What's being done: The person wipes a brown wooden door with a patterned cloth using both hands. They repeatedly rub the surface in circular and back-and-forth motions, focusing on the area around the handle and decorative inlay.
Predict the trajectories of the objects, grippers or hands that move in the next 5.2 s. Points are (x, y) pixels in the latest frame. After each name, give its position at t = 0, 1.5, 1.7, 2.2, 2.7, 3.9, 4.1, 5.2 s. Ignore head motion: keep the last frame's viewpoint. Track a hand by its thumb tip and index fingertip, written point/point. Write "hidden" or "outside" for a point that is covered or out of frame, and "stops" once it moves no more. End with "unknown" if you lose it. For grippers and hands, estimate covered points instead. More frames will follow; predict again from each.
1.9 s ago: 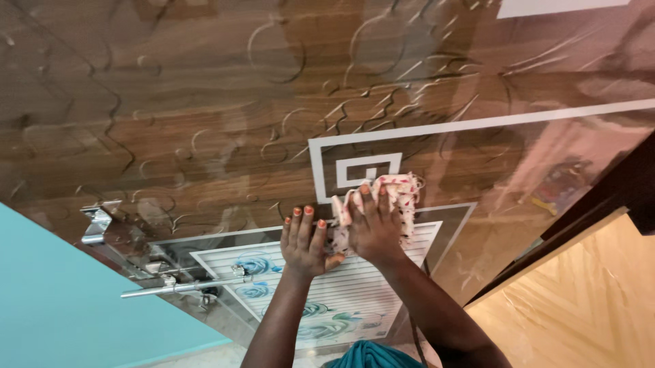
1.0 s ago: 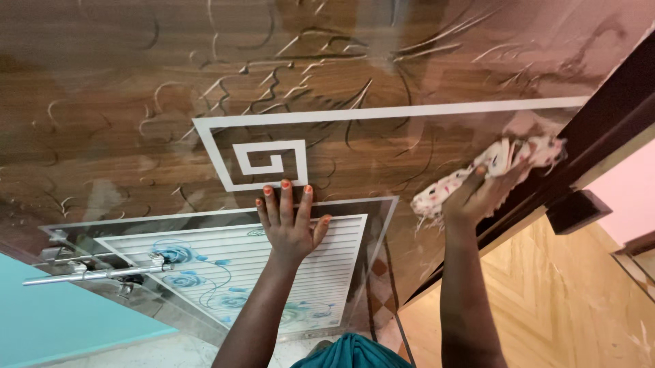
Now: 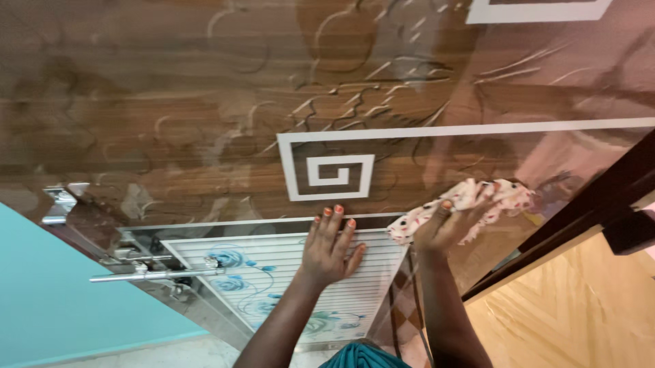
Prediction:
pink patterned cloth: (466, 206) (447, 228) (487, 223) (504, 218) (454, 178) (608, 104) (590, 132) (480, 236)
left hand: (362, 245)/(350, 218) (368, 240)/(373, 230) (381, 222)/(385, 208) (389, 218)/(388, 196) (390, 245)/(373, 212) (405, 175)/(397, 140) (403, 174)/(395, 141) (392, 173)/(383, 142)
right hand: (450, 203)/(477, 183) (433, 228)/(435, 214) (478, 220)/(487, 207) (498, 213)/(527, 203) (426, 176)/(443, 150) (598, 100)/(648, 70) (581, 131)/(626, 110) (468, 235)/(476, 223)

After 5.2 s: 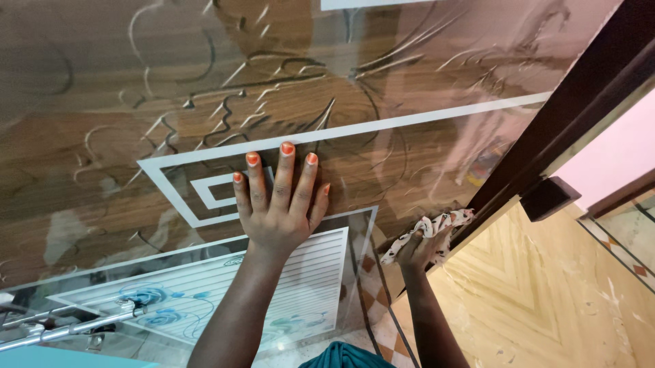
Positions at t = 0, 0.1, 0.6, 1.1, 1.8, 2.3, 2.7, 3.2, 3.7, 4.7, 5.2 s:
pink patterned cloth: (430, 231) (432, 230) (480, 168) (451, 118) (269, 171) (317, 170) (455, 133) (494, 170) (416, 191) (303, 215) (438, 188)
left hand: (325, 185)/(310, 153) (325, 186)/(310, 154) (324, 187)/(310, 155) (310, 206)/(283, 182) (262, 257)/(222, 228) (277, 241)/(246, 219) (281, 225)/(252, 202) (279, 224)/(250, 202) (279, 234)/(236, 213) (267, 268)/(229, 241) (315, 242)/(295, 218)
right hand: (418, 232)/(425, 218) (421, 229)/(427, 215) (468, 158)/(492, 133) (424, 104)/(459, 66) (230, 195)/(226, 159) (284, 177)/(286, 148) (435, 130)/(465, 95) (482, 160)/(519, 142) (389, 182)/(409, 151) (278, 228)/(276, 204) (422, 186)/(440, 160)

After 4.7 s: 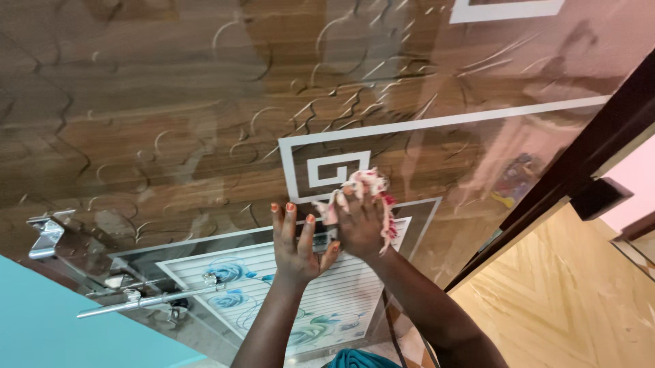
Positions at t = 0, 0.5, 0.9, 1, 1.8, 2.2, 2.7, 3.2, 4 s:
pink patterned cloth: (361, 202) (491, 177) (526, 194) (521, 200) (410, 224) (330, 253) (293, 250) (300, 140) (199, 201)
left hand: (338, 244)/(310, 217) (375, 225)/(360, 201) (374, 224)/(359, 203) (374, 224)/(359, 203) (339, 242)/(336, 225) (282, 268)/(280, 254) (210, 278)/(205, 264) (199, 274)/(191, 258) (197, 288)/(190, 273)
right hand: (337, 214)/(337, 192) (474, 176)/(492, 152) (517, 191)/(550, 180) (514, 197)/(548, 186) (384, 222)/(398, 201) (304, 261)/(313, 241) (271, 253)/(273, 233) (271, 143)/(276, 101) (173, 214)/(157, 190)

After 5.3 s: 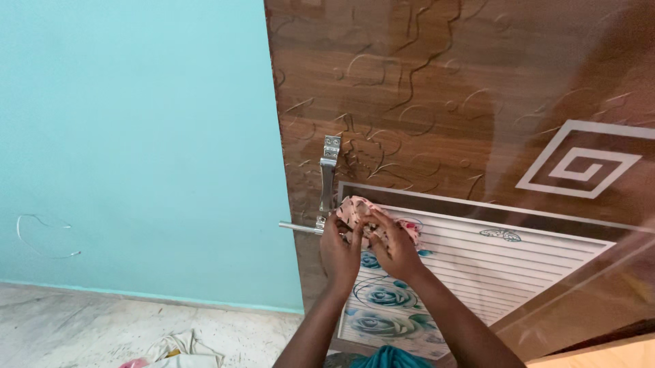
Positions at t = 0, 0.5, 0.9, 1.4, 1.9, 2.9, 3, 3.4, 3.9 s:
pink patterned cloth: (370, 223) (340, 223) (308, 173) (297, 78) (305, 99) (306, 220) (307, 217) (303, 128) (389, 104)
left hand: (361, 225)/(341, 214) (321, 214)/(310, 204) (305, 173)/(299, 155) (319, 70)/(319, 43) (330, 109)/(326, 85) (314, 217)/(316, 207) (312, 214)/(315, 204) (307, 129)/(307, 111) (411, 107)/(400, 74)
right hand: (371, 237)/(371, 210) (397, 217)/(397, 203) (409, 192)/(419, 175) (407, 200)/(414, 184) (407, 205)/(415, 186) (407, 197)/(415, 180) (408, 197)/(414, 180) (408, 200)/(416, 182) (408, 202)/(415, 187)

